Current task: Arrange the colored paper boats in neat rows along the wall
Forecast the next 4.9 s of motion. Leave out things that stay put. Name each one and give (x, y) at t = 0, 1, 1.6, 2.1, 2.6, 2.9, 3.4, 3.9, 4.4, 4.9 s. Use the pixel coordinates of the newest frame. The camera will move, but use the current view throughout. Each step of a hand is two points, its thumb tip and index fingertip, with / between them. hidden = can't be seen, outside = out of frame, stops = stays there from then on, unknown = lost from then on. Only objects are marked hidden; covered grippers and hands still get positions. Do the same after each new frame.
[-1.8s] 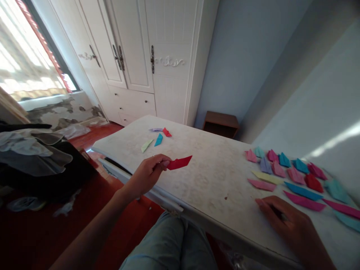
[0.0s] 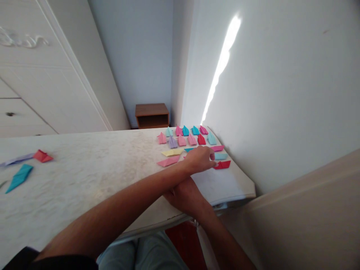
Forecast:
red paper boat: (43, 156) (43, 156) (37, 160) (46, 152) (43, 185) (62, 193) (68, 198) (145, 180) (198, 170) (191, 171)
left hand: (215, 165)/(213, 162) (54, 204)/(60, 211) (20, 207)/(41, 209) (19, 205)/(33, 209) (5, 199)/(28, 194) (26, 203)/(48, 196) (40, 205)/(57, 200) (45, 202)/(60, 204) (56, 199)/(68, 199) (60, 198)/(71, 198)
right hand: (164, 186)/(159, 176) (135, 189)/(146, 193) (29, 169)/(43, 162) (46, 163)/(49, 163) (43, 188)/(42, 188) (67, 192)/(57, 195) (78, 198)/(69, 201) (153, 173)/(158, 170) (205, 163)/(206, 163) (196, 180)/(195, 170)

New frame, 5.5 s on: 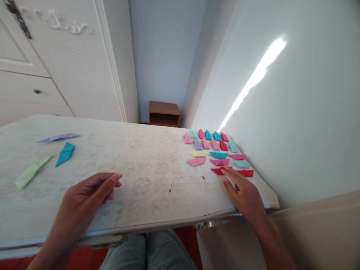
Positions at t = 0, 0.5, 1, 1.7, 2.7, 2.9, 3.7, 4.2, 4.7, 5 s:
light green paper boat: (31, 172) (31, 172) (31, 172) (38, 172) (127, 173) (147, 174) (191, 167) (201, 172) (199, 170) (202, 169)
left hand: (119, 178)/(118, 181) (116, 178)/(118, 185) (31, 179)/(24, 173) (1, 191)/(17, 182) (110, 180)/(119, 180) (129, 173)/(139, 171) (182, 169)/(181, 165) (194, 169)/(194, 168) (197, 175)/(193, 161) (200, 175)/(200, 166)
right hand: (225, 178)/(220, 171) (175, 180)/(177, 190) (178, 187)/(178, 186) (177, 190)/(177, 188) (176, 186)/(176, 190) (177, 185)/(176, 190) (178, 185)/(176, 190) (178, 186)/(180, 195) (177, 188)/(179, 198) (177, 188)/(176, 195)

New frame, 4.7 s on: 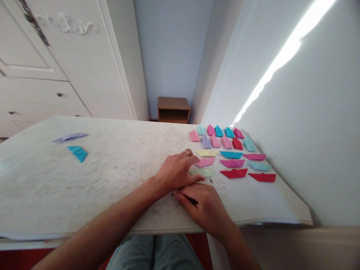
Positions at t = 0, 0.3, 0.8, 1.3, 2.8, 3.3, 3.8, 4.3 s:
light green paper boat: (205, 173) (209, 171) (211, 171) (212, 172) (206, 173) stops
blue paper boat: (78, 153) (78, 153) (78, 153) (78, 153) (78, 153) (78, 153) (73, 169) (70, 145)
left hand: (203, 178)/(199, 162) (207, 178)/(207, 168) (207, 177)/(209, 168) (208, 178)/(206, 173) (102, 183)/(94, 195) (93, 187)/(86, 197) (98, 189)/(89, 203) (96, 185)/(89, 201)
right hand: (178, 193)/(181, 205) (178, 194)/(177, 201) (177, 193)/(175, 199) (178, 194)/(176, 199) (108, 179)/(115, 186) (70, 163)/(78, 155) (75, 165)/(73, 159) (64, 159)/(79, 160)

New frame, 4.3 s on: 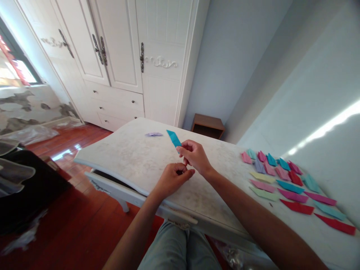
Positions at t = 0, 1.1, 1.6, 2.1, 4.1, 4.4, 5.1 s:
blue paper boat: (174, 140) (299, 208) (324, 227) (317, 224) stops
lavender paper boat: (154, 134) (154, 134) (154, 134) (154, 134) (162, 139) (195, 147) (296, 215)
right hand: (178, 148)/(180, 151) (292, 204)/(288, 207) (320, 223)/(317, 219) (329, 222)/(308, 218) unknown

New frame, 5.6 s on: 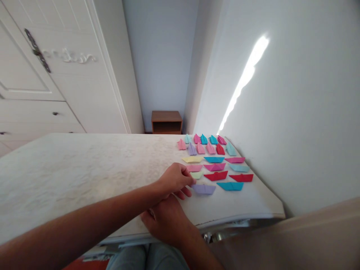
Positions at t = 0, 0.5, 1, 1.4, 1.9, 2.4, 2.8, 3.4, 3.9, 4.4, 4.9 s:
left hand: (196, 183)/(191, 182) (202, 198)/(197, 184) (203, 194)/(196, 187) (205, 193)/(196, 184) (196, 177)/(194, 177) (110, 193)/(111, 203) (93, 197)/(90, 213) (110, 185)/(111, 196) (111, 188)/(111, 201) (112, 188)/(111, 202) (112, 191)/(112, 204)
right hand: (145, 211)/(143, 208) (145, 215)/(139, 198) (146, 215)/(136, 201) (147, 217)/(138, 205) (147, 215)/(133, 207) (138, 210)/(134, 209) (138, 206)/(138, 203) (141, 198)/(142, 196) (141, 200)/(139, 199) (140, 202)/(138, 201) (140, 204)/(136, 201)

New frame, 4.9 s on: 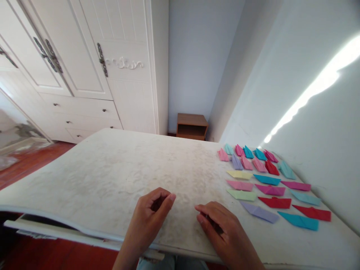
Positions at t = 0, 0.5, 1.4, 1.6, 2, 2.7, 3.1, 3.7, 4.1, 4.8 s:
red paper boat: (276, 202) (276, 202) (276, 202) (276, 202) (276, 202) (276, 202) (276, 202) (269, 200) (244, 206) (169, 196)
light green paper boat: (242, 195) (242, 195) (242, 195) (242, 195) (242, 195) (242, 195) (242, 195) (242, 195) (220, 212) (174, 222)
blue paper boat: (300, 221) (300, 221) (300, 221) (300, 221) (300, 221) (300, 221) (300, 221) (283, 220) (260, 225) hidden
lavender paper boat: (259, 212) (259, 212) (259, 212) (259, 212) (259, 212) (259, 212) (259, 212) (259, 212) (237, 228) (202, 246)
yellow paper boat: (240, 175) (240, 175) (240, 175) (240, 175) (240, 175) (240, 175) (240, 175) (233, 180) (206, 190) (160, 200)
light pink paper boat: (240, 185) (240, 185) (240, 185) (240, 185) (240, 185) (240, 185) (240, 185) (240, 185) (213, 198) (168, 208)
blue paper boat: (267, 180) (267, 180) (267, 180) (267, 180) (267, 180) (267, 180) (267, 180) (250, 182) (222, 186) (153, 184)
magenta paper boat: (271, 190) (271, 190) (271, 190) (271, 190) (271, 190) (271, 190) (271, 190) (259, 191) (231, 195) (163, 191)
bunch of colorful paper boats: (253, 160) (253, 160) (253, 160) (253, 160) (253, 160) (253, 160) (247, 157) (236, 157) (207, 158) (144, 166)
left hand: (174, 196)/(170, 209) (174, 196)/(171, 208) (174, 196)/(170, 208) (174, 196)/(170, 209) (175, 195)/(170, 208) (225, 176)/(220, 163) (245, 160)/(233, 144) (242, 169)/(233, 157) (210, 174)/(206, 163) (139, 156)/(136, 146)
right hand: (201, 216)/(193, 211) (200, 217)/(192, 211) (200, 218)/(192, 213) (200, 219)/(193, 215) (201, 220)/(193, 216) (282, 164)/(287, 156) (254, 154)/(261, 149) (235, 161)/(234, 158) (205, 163)/(207, 162) (144, 163)/(144, 160)

